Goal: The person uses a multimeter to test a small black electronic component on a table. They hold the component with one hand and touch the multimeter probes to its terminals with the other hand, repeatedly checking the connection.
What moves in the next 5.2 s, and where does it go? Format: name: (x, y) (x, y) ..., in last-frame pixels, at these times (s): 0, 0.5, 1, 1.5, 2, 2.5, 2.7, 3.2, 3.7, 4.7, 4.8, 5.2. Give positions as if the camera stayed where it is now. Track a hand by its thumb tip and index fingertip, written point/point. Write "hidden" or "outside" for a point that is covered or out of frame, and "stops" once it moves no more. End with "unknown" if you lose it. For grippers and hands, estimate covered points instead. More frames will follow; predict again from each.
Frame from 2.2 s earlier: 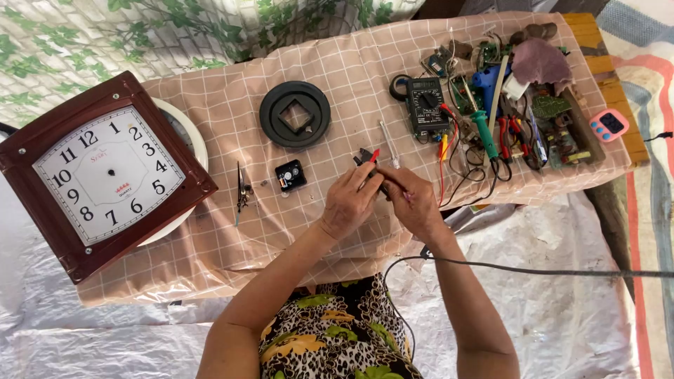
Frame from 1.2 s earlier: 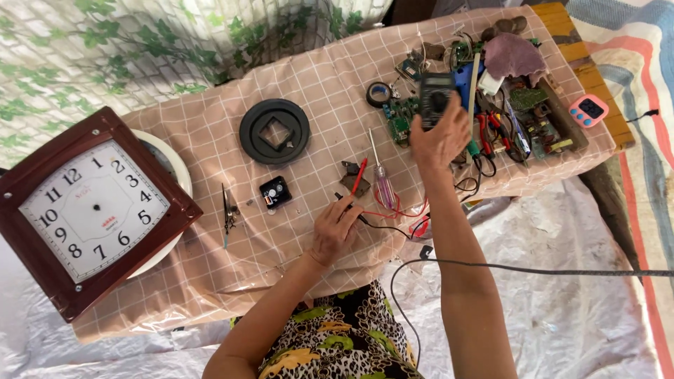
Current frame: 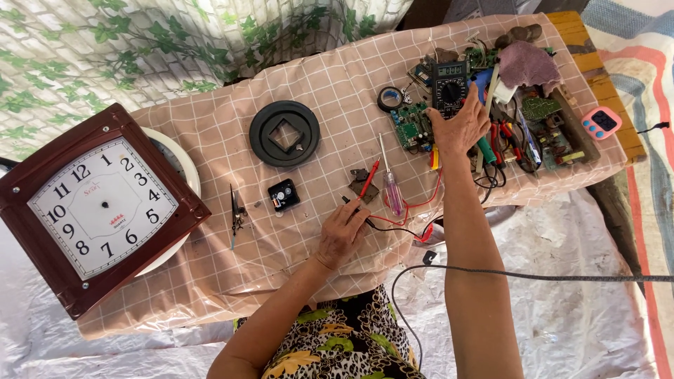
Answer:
red test probe: (369, 180) (365, 188) (376, 200) (441, 184) (373, 201) (344, 204) (342, 202) (331, 192) (309, 202) (291, 210) stops
black test probe: (356, 211) (358, 216) (381, 215) (445, 186) (396, 201) (326, 213) (322, 217) (288, 223) (292, 226) (292, 220) stops
left hand: (365, 218)/(368, 213) (364, 222)/(369, 216) (364, 235)/(375, 226) (402, 216)/(406, 198) (357, 217)/(363, 197) (331, 209)/(334, 202) (332, 213)/(331, 207) (294, 221)/(294, 208) (293, 224)/(302, 224) (290, 214)/(298, 215) stops
right hand: (429, 110)/(477, 83) (369, 236)/(370, 216) (389, 225)/(387, 212) (445, 209)/(451, 193) (405, 223)/(405, 205) (348, 223)/(343, 218) (349, 211)/(346, 190) (334, 194)/(332, 186) (313, 202)/(308, 196) (290, 212)/(285, 209) stops

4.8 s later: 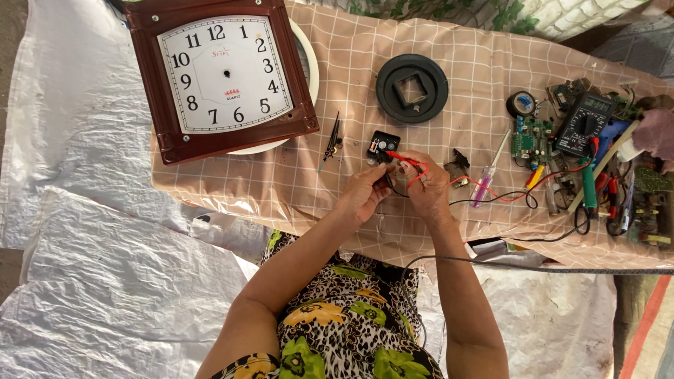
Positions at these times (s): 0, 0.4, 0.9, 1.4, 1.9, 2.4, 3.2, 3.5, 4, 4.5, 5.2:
red test probe: (403, 159) (402, 161) (404, 166) (401, 165) (401, 165) (399, 163) (396, 159) (394, 157) (399, 164) (432, 175) (473, 206)
black test probe: (383, 171) (383, 170) (385, 170) (385, 170) (385, 170) (383, 170) (383, 171) (384, 171) (384, 173) (418, 169) (463, 212)
left hand: (386, 163)/(389, 168) (386, 164)/(389, 169) (387, 165)/(391, 170) (386, 164)/(390, 169) (386, 167)/(387, 170) (383, 165)/(382, 166) (381, 163)/(379, 166) (380, 161)/(379, 165) (384, 164)/(383, 166) (425, 171)/(421, 167) (431, 129)/(403, 71)
right hand: (404, 161)/(400, 155) (397, 161)/(395, 156) (403, 167)/(401, 162) (397, 165)/(392, 160) (397, 167)/(393, 160) (397, 166)/(395, 160) (396, 161)/(391, 154) (391, 158)/(385, 153) (397, 167)/(392, 158) (427, 174)/(426, 165) (475, 212)/(478, 203)

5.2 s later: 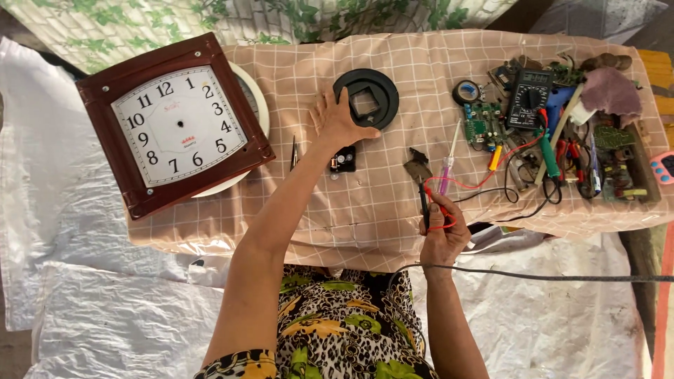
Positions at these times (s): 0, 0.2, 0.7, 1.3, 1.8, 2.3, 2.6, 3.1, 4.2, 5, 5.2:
red test probe: (433, 200) (434, 201) (432, 197) (424, 201) (427, 204) (430, 205) (426, 203) (421, 199) (402, 184) stops
black test probe: (424, 207) (424, 207) (420, 203) (411, 204) (413, 207) (416, 208) (414, 206) (406, 204) (385, 187) stops
small black clock movement: (343, 159) (343, 159) (343, 159) (345, 161) (361, 131) (375, 116) stops
round black plastic holder: (365, 100) (374, 107) (374, 119) stops
left hand: (381, 136)/(344, 87) (381, 144)/(355, 94) (358, 175)/(339, 124) (356, 179)/(339, 152) (358, 155)/(362, 119) (361, 134)/(380, 101) (360, 133)/(380, 98) (367, 137)/(374, 97) (371, 117)/(371, 114) (374, 114)/(374, 113) (375, 114)/(377, 112)
right hand: (435, 206)/(436, 197) (434, 206)/(436, 198) (430, 200)/(431, 193) (421, 201)/(422, 194) (424, 203)/(425, 196) (426, 204)/(426, 198) (424, 202)/(425, 196) (416, 200)/(417, 193) (395, 183)/(393, 174) stops

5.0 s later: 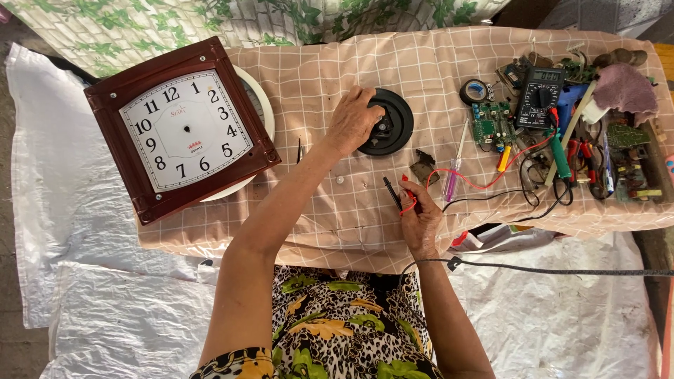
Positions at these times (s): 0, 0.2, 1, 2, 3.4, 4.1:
red test probe: (411, 191) (411, 191) (409, 191) (406, 188) (393, 177) (386, 162)
black test probe: (393, 194) (393, 194) (393, 194) (390, 191) (373, 176) (370, 163)
left hand: (379, 116)/(379, 115) (381, 116)/(382, 115) (356, 135)/(360, 131) (380, 135)/(380, 127) (325, 172)/(324, 174) (372, 168)/(371, 168)
right hand: (404, 190)/(401, 182) (403, 191)/(401, 181) (402, 190)/(401, 181) (400, 187)/(398, 178) (386, 174)/(385, 166) (380, 168)/(374, 158)

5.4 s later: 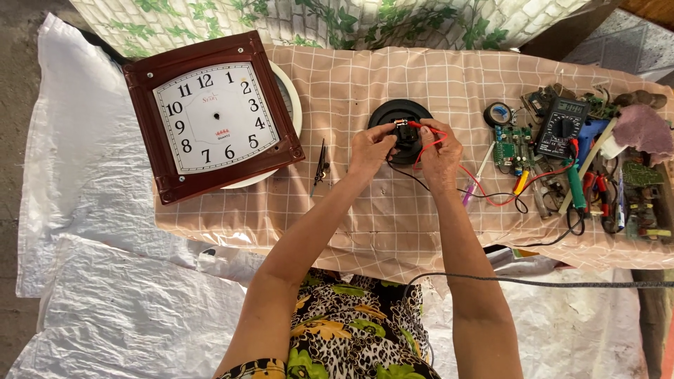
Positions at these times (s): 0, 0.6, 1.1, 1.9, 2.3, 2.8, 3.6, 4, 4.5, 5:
right hand: (426, 124)/(423, 119) (426, 120)/(423, 119) (422, 123)/(420, 120) (415, 128)/(411, 125) (415, 130)/(411, 126) (413, 131)/(410, 126) (414, 132)/(409, 126) (412, 135)/(409, 128) (417, 133)/(415, 128) (418, 133)/(416, 129)

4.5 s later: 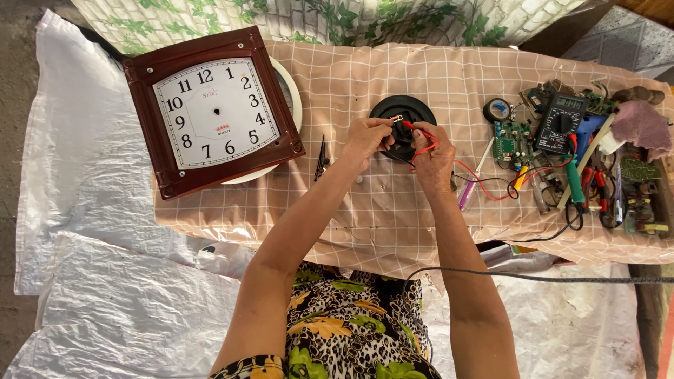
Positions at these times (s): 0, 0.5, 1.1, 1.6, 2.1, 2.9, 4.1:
black test probe: (386, 127) (386, 128) (384, 132) (384, 137) (384, 139) (388, 154) (394, 160)
left hand: (391, 131)/(393, 123) (389, 132)/(394, 123) (386, 136)/(392, 124) (389, 146)/(391, 127) (395, 156)/(394, 127) (389, 172)/(391, 139) (399, 164)/(394, 143)

